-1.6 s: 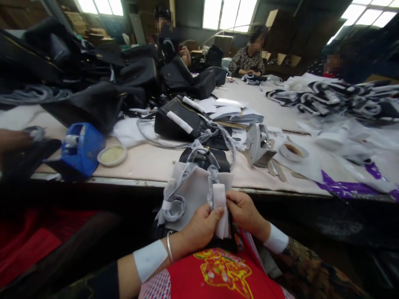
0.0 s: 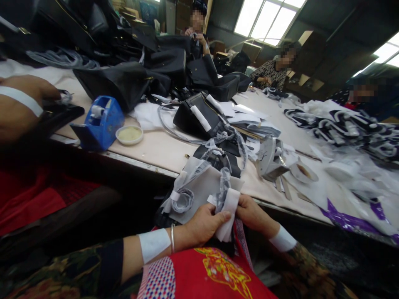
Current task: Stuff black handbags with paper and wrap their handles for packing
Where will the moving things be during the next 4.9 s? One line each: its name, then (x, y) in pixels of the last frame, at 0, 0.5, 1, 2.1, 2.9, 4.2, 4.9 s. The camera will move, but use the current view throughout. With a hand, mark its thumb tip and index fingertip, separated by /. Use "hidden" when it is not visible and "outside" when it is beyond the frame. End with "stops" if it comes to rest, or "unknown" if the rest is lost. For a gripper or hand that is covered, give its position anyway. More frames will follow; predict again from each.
flat metal tucking tool: hidden hidden hidden (240, 224) (245, 214) (218, 212) (216, 208)
left hand: (232, 214)/(229, 214) (231, 210)/(230, 210) (221, 207)/(224, 218) (230, 218)/(227, 212) (231, 214)/(231, 211) (228, 221)/(230, 215) (230, 212)/(234, 211)
right hand: (228, 207)/(219, 208) (234, 207)/(233, 206) (233, 204)/(230, 204) (216, 204)/(220, 208) (248, 218)/(243, 211) (218, 207)/(216, 214) (216, 207)/(216, 212)

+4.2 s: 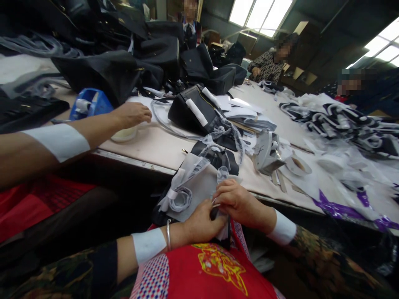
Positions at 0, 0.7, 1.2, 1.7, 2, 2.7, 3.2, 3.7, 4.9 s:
left hand: (227, 216)/(228, 210) (228, 207)/(232, 206) (225, 209)/(230, 205) (227, 210)/(227, 210) (227, 212)/(228, 204) (228, 214)/(228, 214) (227, 209)/(231, 214) (228, 208)/(230, 209) (224, 212)/(226, 217)

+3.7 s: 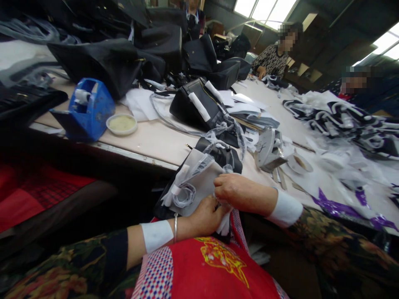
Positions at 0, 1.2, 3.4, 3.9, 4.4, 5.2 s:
black handbag with wrapped straps: (203, 184) (204, 184) hidden (209, 177) (213, 182) (208, 183)
left hand: (230, 204)/(232, 206) (226, 208)/(227, 213) unknown

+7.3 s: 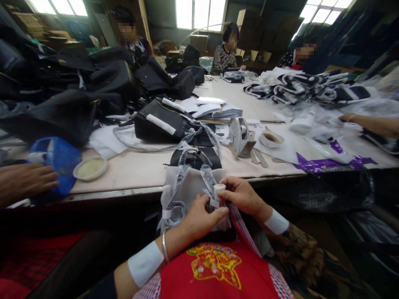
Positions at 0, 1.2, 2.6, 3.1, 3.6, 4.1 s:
black handbag with wrapped straps: (193, 193) (193, 192) (231, 204) (204, 201) (205, 205) (201, 201)
left hand: (225, 209)/(219, 200) (223, 218)/(220, 208) (175, 176)/(196, 172) (162, 208)/(168, 212) (173, 181)/(177, 177) (188, 183)/(185, 166)
right hand: (215, 193)/(219, 192) (217, 192)/(218, 188) (222, 193)/(206, 167) (199, 198)/(192, 185) (225, 191)/(222, 182) (220, 179)/(218, 167)

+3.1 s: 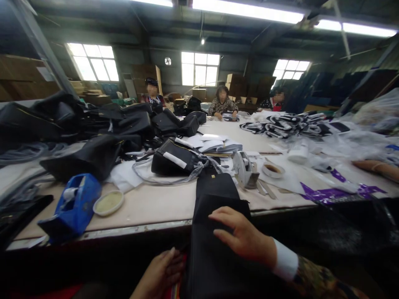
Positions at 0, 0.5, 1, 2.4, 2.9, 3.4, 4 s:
black handbag with wrapped straps: (221, 237) (222, 242) (220, 236) hidden hidden (206, 199) (211, 232)
white tissue paper sheet: hidden hidden hidden (213, 143) (211, 143) (223, 156) (251, 213)
left hand: (179, 246)/(183, 253) (192, 214)/(193, 210) (205, 216)/(201, 198) unknown
right hand: (218, 232)/(210, 218) (240, 225)/(236, 215) (234, 211)/(231, 199) (221, 144)/(222, 142) (223, 143)/(222, 143) (221, 170)/(218, 171) (241, 250)/(228, 246)

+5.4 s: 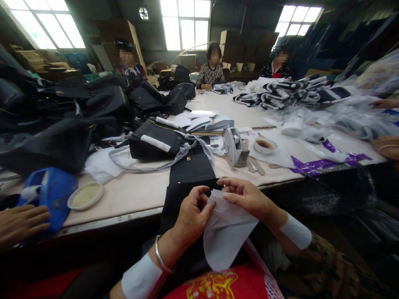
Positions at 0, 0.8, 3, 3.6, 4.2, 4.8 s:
white tissue paper sheet: (227, 228) (227, 228) hidden (197, 190) (197, 188) (197, 182)
left hand: (214, 202)/(209, 190) (215, 204)/(215, 201) unknown
right hand: (221, 196)/(215, 186) (224, 196)/(217, 198) (212, 132)/(215, 130) (220, 133)/(220, 132) (218, 179)/(219, 164) (213, 181)/(215, 170)

